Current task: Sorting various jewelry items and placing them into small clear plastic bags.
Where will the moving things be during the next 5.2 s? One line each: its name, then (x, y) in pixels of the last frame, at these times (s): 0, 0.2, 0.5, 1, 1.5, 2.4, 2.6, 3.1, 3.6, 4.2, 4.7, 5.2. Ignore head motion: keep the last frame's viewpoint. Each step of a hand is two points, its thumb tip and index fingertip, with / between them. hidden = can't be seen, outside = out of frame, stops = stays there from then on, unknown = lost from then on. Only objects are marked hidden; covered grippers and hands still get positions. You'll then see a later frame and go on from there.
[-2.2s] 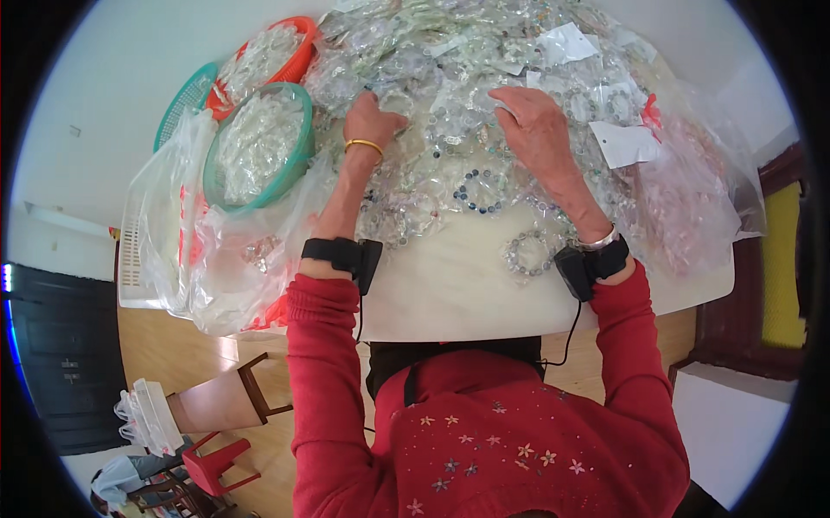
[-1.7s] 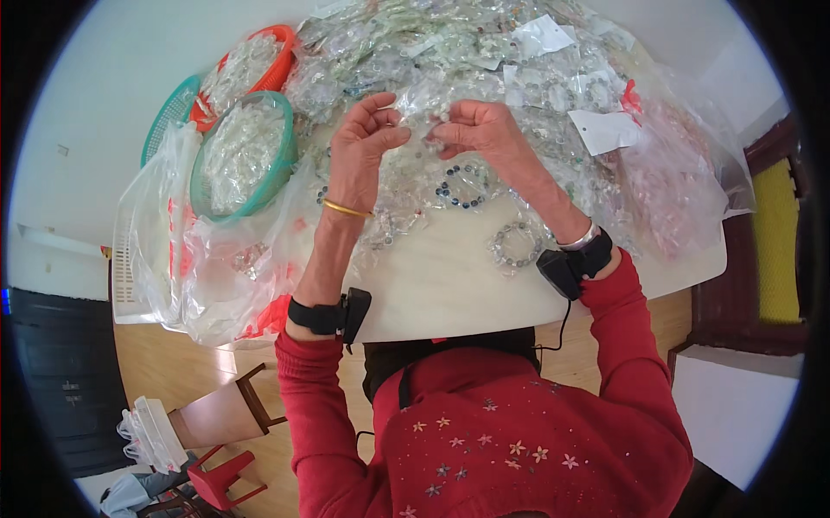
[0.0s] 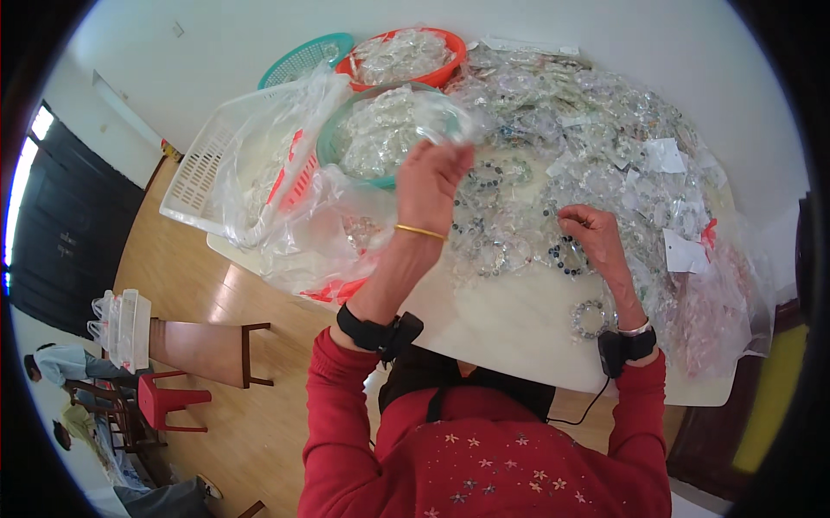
bagged white bead bracelet: (446, 123) (410, 121) hidden hidden hidden hidden hidden hidden hidden hidden hidden hidden
bagged dark blue bead bracelet: (571, 255) (571, 255) (562, 255) (600, 257) stops
left hand: (464, 159)/(462, 151) (457, 159)/(452, 146) (505, 233)/(503, 203) (492, 239)/(493, 215) (467, 241)/(467, 218) (460, 234)/(470, 209) (437, 222)/(446, 198) (425, 211)/(433, 190) (427, 214)/(434, 195) stops
right hand: (566, 223)/(563, 213) (564, 225)/(562, 215) (548, 247)/(548, 219) (619, 207)/(618, 192) (579, 195)/(579, 167) (545, 246)/(540, 219) (564, 240)/(560, 213) (496, 273)/(495, 254) (586, 191)/(589, 189) (589, 176)/(589, 172) (586, 183)/(594, 180) (593, 148)/(590, 149)

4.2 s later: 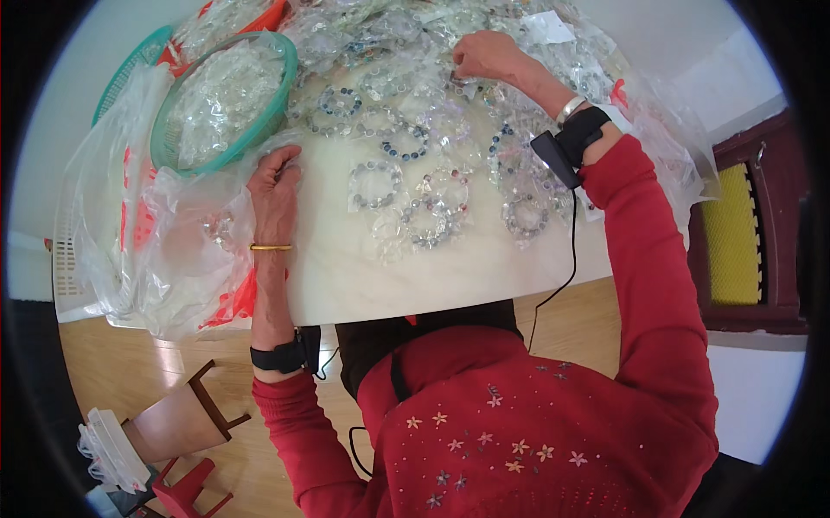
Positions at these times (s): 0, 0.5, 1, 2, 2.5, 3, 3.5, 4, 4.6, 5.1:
bagged clear bead bracelet: hidden hidden hidden hidden hidden (367, 81) (371, 126) (380, 142) (421, 146) (464, 127)
left hand: (293, 169)/(297, 148) (295, 167)/(297, 147) (295, 166)/(300, 149) (301, 166)/(304, 149) (298, 167)/(305, 150) (307, 157)/(307, 144) (336, 143)/(349, 133) (371, 156)/(374, 154) (399, 157)/(402, 151) (451, 150)/(453, 142)
right hand: (466, 68)/(465, 63) (464, 75)/(473, 70) (465, 35)/(461, 38) (375, 62)/(378, 60) (364, 75)/(384, 66) (373, 72)/(370, 61) (398, 130)/(385, 103) (415, 148)/(405, 135) (463, 138)/(443, 139) (538, 136)/(518, 134)

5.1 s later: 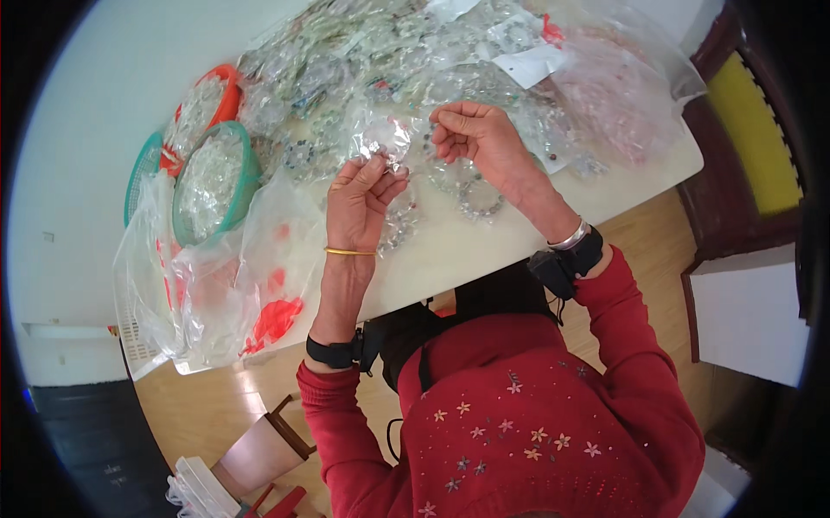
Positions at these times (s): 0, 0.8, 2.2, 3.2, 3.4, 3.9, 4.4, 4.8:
bagged clear bead bracelet: (383, 137) (568, 55) (399, 86) hidden hidden hidden hidden hidden
left hand: (377, 161)/(379, 154) (555, 51)/(558, 47) (396, 129)/(400, 113) (373, 55)/(373, 50) (346, 58)/(349, 54) (322, 75)/(327, 59) (318, 72)/(315, 53) (386, 39)/(391, 12)
right hand: (447, 114)/(433, 120) (498, 134)/(504, 109) (514, 122)/(517, 104) unknown

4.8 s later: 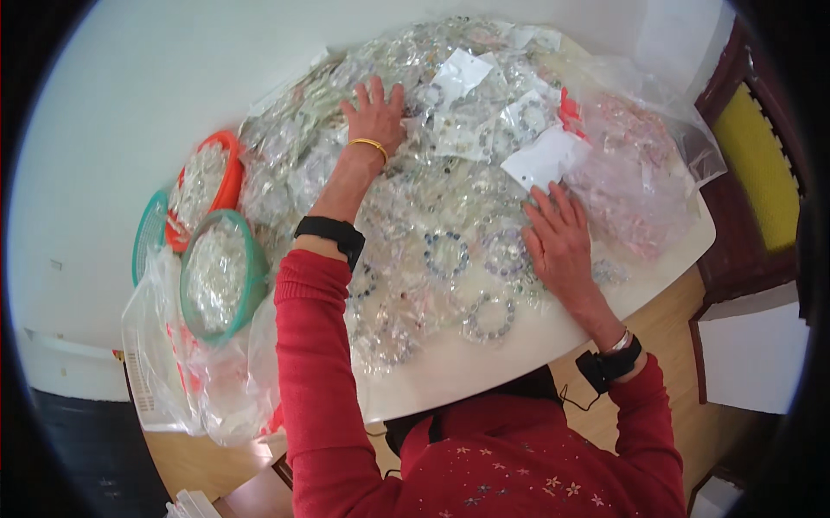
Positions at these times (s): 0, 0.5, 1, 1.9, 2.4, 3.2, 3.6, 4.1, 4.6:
white pouch with multicolor bracelet: hidden hidden hidden (448, 84) (450, 87) (390, 99) (382, 132) (358, 158) (358, 158)
left hand: (392, 116)/(396, 85) (384, 103)/(397, 72) (348, 82)/(344, 53) (296, 116)/(289, 108) (446, 79)/(435, 62) (456, 88)/(446, 88) (357, 127)/(358, 123) (369, 268)/(371, 243) (366, 296)/(348, 253)

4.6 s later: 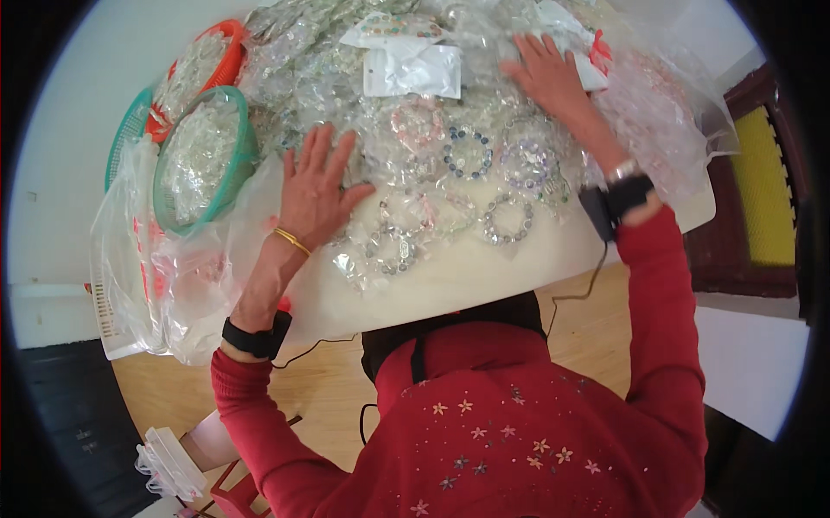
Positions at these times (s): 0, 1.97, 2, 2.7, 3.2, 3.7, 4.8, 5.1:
bagged pink and clear bracelet: hidden (462, 155) (461, 151) (630, 104) hidden hidden hidden hidden
left hand: (367, 186)/(355, 135) (441, 170)/(451, 167) (439, 170)/(449, 166) (429, 165)/(434, 164) (427, 163)/(433, 160) (431, 166)/(436, 164) (442, 169)/(451, 166) (410, 152)/(415, 141)
right hand: (517, 65)/(519, 43) (481, 161)/(472, 159) (482, 160)/(473, 159) (646, 133)/(644, 120) (685, 152)/(693, 131) (702, 189)/(714, 179) (697, 132)/(703, 130) (483, 123)/(492, 107)

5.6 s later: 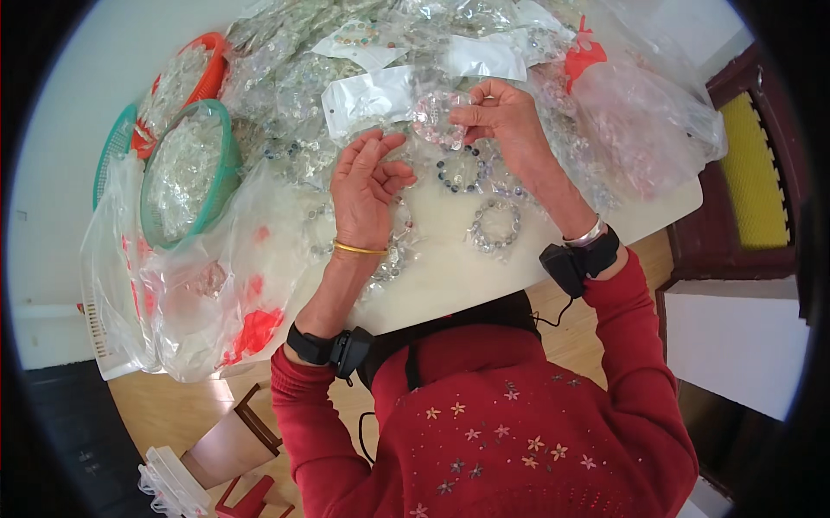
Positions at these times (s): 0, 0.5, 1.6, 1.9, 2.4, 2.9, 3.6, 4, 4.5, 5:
bagged pink bead bracelet: (440, 118) (429, 146) (427, 167) (350, 187) (345, 178) (383, 170) hidden hidden hidden hidden
bagged dark blue bead bracelet: (460, 168) (460, 168) (460, 168) (460, 168) (426, 136) (418, 137) (406, 140) stops
left hand: (376, 144)/(380, 134) (405, 158)/(411, 151) (407, 159)/(414, 146) (339, 181)/(342, 167) (333, 181)/(336, 157) (372, 182)/(377, 157) (482, 212)/(494, 184) (460, 293)/(467, 258) (414, 338)/(413, 313) (390, 345)/(389, 326)
right hand: (456, 110)/(469, 108) (460, 125)/(448, 111) (466, 179)/(464, 168) (506, 237)/(499, 195) (424, 168)/(416, 125) (411, 178)/(412, 164) (682, 105)/(688, 91) (513, 249)/(512, 226) (463, 276)/(451, 247) (447, 286)/(437, 262)

